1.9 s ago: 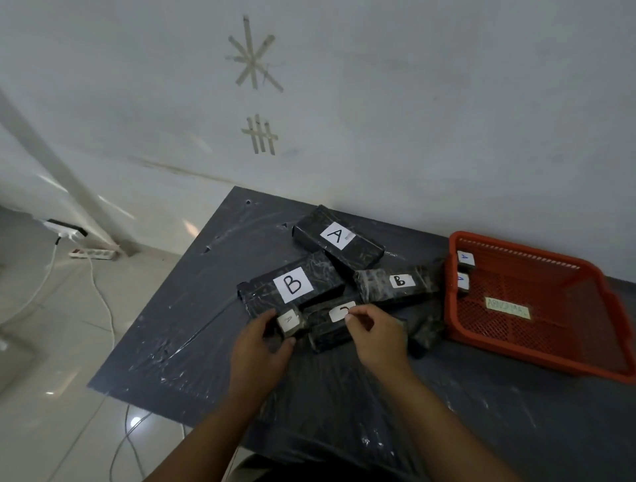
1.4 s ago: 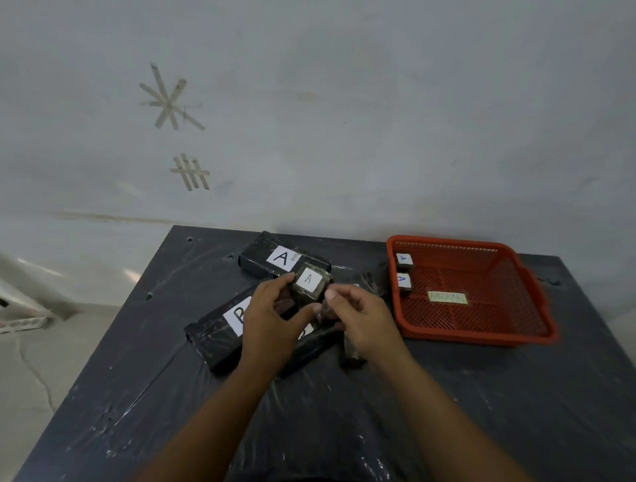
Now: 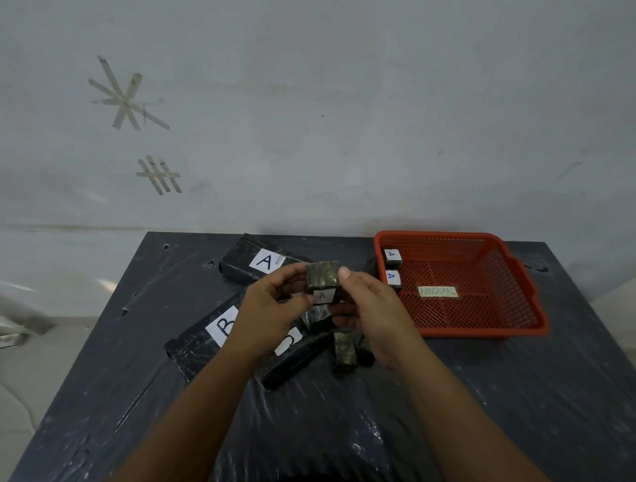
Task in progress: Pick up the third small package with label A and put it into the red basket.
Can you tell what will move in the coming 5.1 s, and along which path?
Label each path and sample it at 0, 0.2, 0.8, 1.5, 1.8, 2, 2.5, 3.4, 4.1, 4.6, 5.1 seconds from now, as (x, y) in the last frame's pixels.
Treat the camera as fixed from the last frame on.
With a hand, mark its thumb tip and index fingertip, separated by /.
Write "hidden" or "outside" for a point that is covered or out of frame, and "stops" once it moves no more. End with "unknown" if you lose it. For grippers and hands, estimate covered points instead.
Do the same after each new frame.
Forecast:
small cube-shaped dark wrapped package labeled A: (324, 281) (327, 282) (327, 287) (329, 286) (330, 290) (329, 289) (324, 286) (326, 298) (329, 302) (328, 298) (327, 294)
left hand: (312, 299)/(313, 268) (320, 303)/(318, 267) (312, 277)/(323, 290) (320, 313)/(320, 271) (318, 296)/(320, 274) (318, 297)/(319, 274) (315, 303)/(313, 273) (318, 293)/(312, 289) (313, 290)/(318, 288) (318, 284)/(316, 291) (311, 299)/(308, 282)
right hand: (338, 270)/(328, 278) (336, 275)/(332, 275) (332, 289)/(338, 264) (334, 286)/(327, 278) (335, 293)/(328, 282) (334, 295)/(329, 278) (333, 284)/(330, 280) (320, 322)/(331, 263) (339, 301)/(331, 280) (324, 316)/(333, 273) (328, 297)/(343, 267)

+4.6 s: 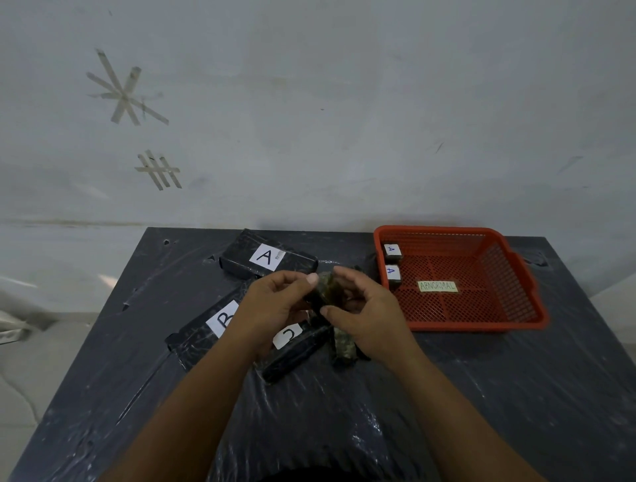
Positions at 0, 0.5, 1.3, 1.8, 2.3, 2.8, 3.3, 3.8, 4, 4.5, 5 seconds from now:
small cube-shaped dark wrapped package labeled A: (328, 292) (326, 288) (324, 292) (324, 290) (319, 297) (347, 301) (389, 299) (430, 260) (418, 256) (410, 253) (411, 255)
left hand: (317, 278)/(315, 285) (311, 293)/(308, 276) (316, 296)/(318, 279) (306, 278)/(315, 282) (307, 278)/(313, 285) (336, 289)/(339, 286) (382, 284)/(378, 281) (356, 286)/(357, 278) (349, 302)/(349, 291) (350, 303)/(349, 292) (340, 323)/(347, 315)
right hand: (324, 309)/(333, 268) (328, 291)/(342, 261) (333, 292)/(327, 285) (328, 310)/(336, 265) (330, 306)/(331, 289) (349, 316)/(357, 280) (384, 315)/(393, 274) (429, 268)/(437, 244) (420, 264)/(425, 242) (410, 263)/(416, 245) (415, 266)/(424, 250)

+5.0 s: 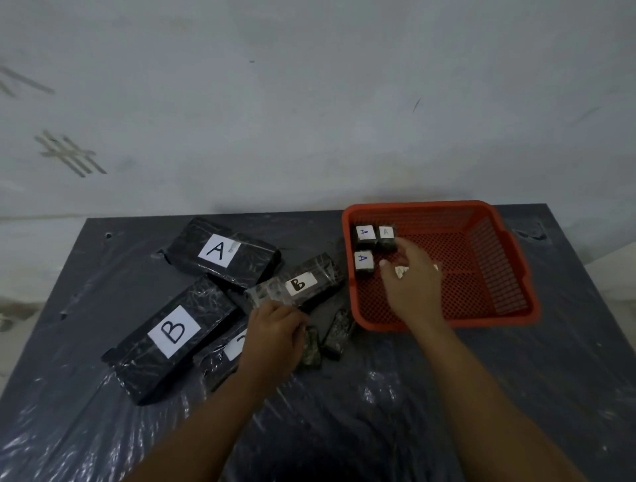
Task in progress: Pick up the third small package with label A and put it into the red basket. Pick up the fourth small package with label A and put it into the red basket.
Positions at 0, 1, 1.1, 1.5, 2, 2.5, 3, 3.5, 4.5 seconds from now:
small camouflage wrapped package labeled A: (310, 348) (293, 311) (292, 305) (295, 302) (294, 306) (292, 310) (277, 310) stops
left hand: (299, 329)/(306, 320) (298, 347)/(277, 302) (298, 349)/(276, 296) (279, 337)/(270, 293) (258, 322)/(263, 302) (260, 333)/(258, 306) (244, 321)/(257, 313) (251, 326)/(254, 300) (250, 337)/(245, 303)
right hand: (384, 260)/(396, 239) (318, 322)/(310, 320) (310, 317)/(300, 315) (305, 307)/(294, 305) (304, 313)/(300, 294) (299, 327)/(289, 310) (279, 325)/(281, 304) (281, 315)/(277, 304) (282, 319)/(276, 306)

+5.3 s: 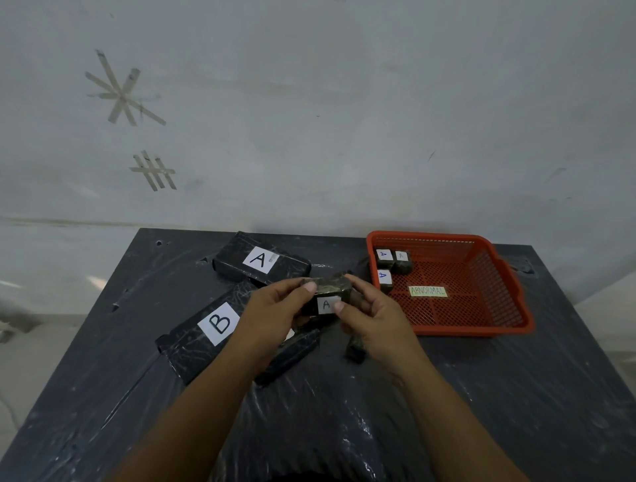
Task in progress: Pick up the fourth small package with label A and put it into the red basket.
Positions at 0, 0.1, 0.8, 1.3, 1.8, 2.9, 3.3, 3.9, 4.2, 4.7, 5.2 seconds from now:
small camouflage wrapped package labeled A: (326, 296) (325, 294) (333, 305) (327, 302) (333, 300) (321, 303) (328, 305) (333, 301) (336, 303) (330, 293) (333, 308)
left hand: (310, 285)/(320, 283) (311, 290)/(316, 281) (318, 299)/(324, 291) (312, 289)/(311, 284) (321, 297)/(321, 287) (312, 295)/(313, 290) (318, 297)/(317, 284) (322, 304)/(319, 286) (328, 318)/(322, 291) (310, 296)/(318, 292) (316, 301)/(313, 287)
right hand: (335, 305)/(341, 273) (334, 299)/(337, 278) (340, 306)/(344, 288) (341, 297)/(337, 284) (338, 299)/(331, 289) (327, 313)/(341, 275) (335, 315)/(337, 285) (334, 302)/(332, 290) (339, 307)/(341, 287) (328, 319)/(348, 271) (342, 311)/(345, 290)

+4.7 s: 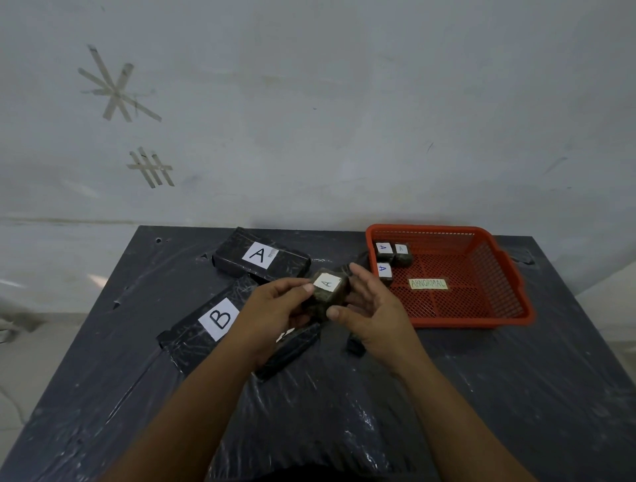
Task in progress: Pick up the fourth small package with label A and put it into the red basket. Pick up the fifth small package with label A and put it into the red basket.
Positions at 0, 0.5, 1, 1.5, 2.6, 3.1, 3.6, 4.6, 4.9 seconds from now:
small camouflage wrapped package labeled A: (328, 286) (331, 301) (342, 306) (364, 307) (393, 286) (399, 283) (399, 283) hidden hidden
small oblong dark wrapped package labeled A: (355, 344) (355, 344) (355, 344) (355, 344) (355, 344) (358, 332) (327, 315) (330, 263) (326, 263)
left hand: (309, 290)/(317, 286) (315, 294)/(312, 281) (320, 294)/(326, 290) (350, 284)/(344, 282) (342, 292)/(341, 287) (378, 344)/(358, 327) (333, 308)/(329, 299) (311, 262)/(317, 247) (303, 263)/(312, 245)
right hand: (327, 313)/(347, 264) (341, 304)/(344, 283) (348, 310)/(353, 308) (368, 313)/(362, 304) (394, 293)/(401, 298) (417, 297)/(422, 286) (377, 298)/(380, 285) (349, 261)/(345, 243) (343, 261)/(343, 238)

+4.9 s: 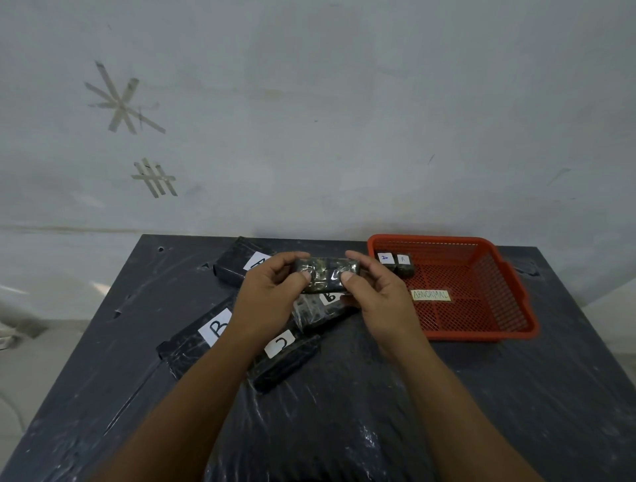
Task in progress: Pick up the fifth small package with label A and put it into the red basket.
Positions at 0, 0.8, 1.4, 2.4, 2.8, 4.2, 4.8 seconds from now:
left hand: (302, 276)/(311, 258) (309, 271)/(308, 259) (312, 283)/(312, 263) (307, 281)/(310, 259) (316, 288)/(302, 245) (313, 295)/(305, 257) (312, 285)/(313, 275)
right hand: (342, 274)/(343, 251) (345, 270)/(346, 259) (345, 277)/(341, 267) (341, 283)/(343, 262) (345, 275)/(343, 261) (345, 276)/(340, 270) (344, 285)/(348, 265)

